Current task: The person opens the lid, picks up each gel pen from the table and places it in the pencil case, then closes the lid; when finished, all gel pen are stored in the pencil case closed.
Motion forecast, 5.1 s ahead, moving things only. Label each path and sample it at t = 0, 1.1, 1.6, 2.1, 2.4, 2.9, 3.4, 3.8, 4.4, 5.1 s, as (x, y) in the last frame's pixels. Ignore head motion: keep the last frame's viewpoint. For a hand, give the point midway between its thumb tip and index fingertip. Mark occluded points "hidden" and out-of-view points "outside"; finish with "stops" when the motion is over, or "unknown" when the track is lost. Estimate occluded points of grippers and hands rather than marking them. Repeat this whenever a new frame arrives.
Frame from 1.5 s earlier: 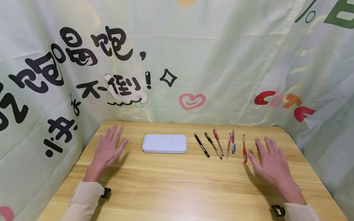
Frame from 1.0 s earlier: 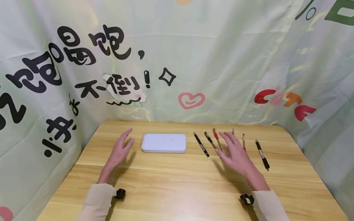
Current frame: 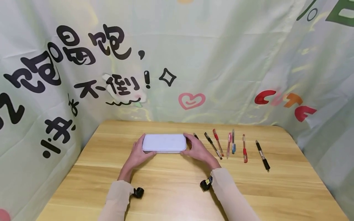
right hand: (185, 143) (183, 146) (183, 145) (185, 145) (186, 142) (188, 139) (188, 140) (188, 140) (192, 139) (235, 135)

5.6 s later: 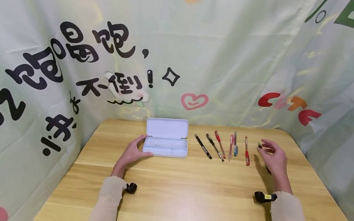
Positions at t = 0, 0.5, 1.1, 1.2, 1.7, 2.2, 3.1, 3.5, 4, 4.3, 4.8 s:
black retractable gel pen: (262, 149) (264, 155) (243, 147) (238, 146) (217, 145) (195, 139) (168, 142) (167, 145) stops
right hand: (264, 145) (268, 156) (247, 146) (243, 145) (221, 144) (198, 140) (172, 143) (170, 144) (177, 139) (191, 135) (220, 135)

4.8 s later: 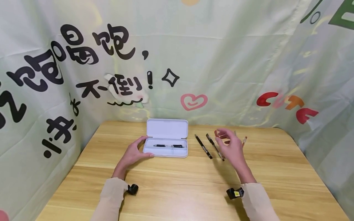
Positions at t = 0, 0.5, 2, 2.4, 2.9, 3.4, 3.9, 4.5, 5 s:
red capped gel pen: (244, 142) (244, 142) (232, 141) (217, 140) (192, 137) (173, 135) (166, 141) (168, 143) (169, 142)
right hand: (220, 134) (241, 138) (239, 145) (223, 143) (197, 139) (179, 137) (173, 142) (177, 140) (196, 136)

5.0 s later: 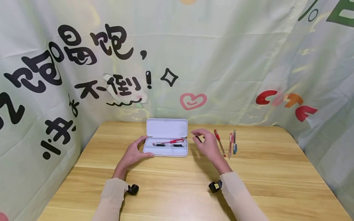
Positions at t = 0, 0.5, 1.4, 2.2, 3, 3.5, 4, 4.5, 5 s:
blue capped gel pen: (235, 142) (235, 142) (235, 140) (230, 138) (193, 137) (177, 142) (171, 143) stops
right hand: (195, 135) (219, 134) (240, 146) (237, 141) (202, 142) (189, 143) (181, 143) (184, 142) (206, 141)

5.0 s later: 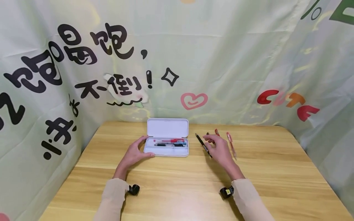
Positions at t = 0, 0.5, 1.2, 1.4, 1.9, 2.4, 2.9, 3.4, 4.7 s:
pink gel pen: (232, 145) (232, 145) (228, 143) (228, 143) (225, 139) (208, 139) (184, 136) (167, 139) (166, 144)
right hand: (207, 141) (231, 141) (236, 150) (236, 151) (233, 146) (216, 145) (197, 140) (179, 141) (188, 139)

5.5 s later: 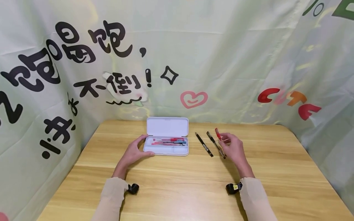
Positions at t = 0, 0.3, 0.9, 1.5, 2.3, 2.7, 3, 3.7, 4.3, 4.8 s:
red capped gel pen: (220, 139) (222, 141) (216, 136) (192, 134) (171, 140) stops
right hand: (223, 138) (227, 145) (225, 141) (202, 138) (181, 141) (180, 141) (183, 140) (211, 139) (223, 150) (222, 147)

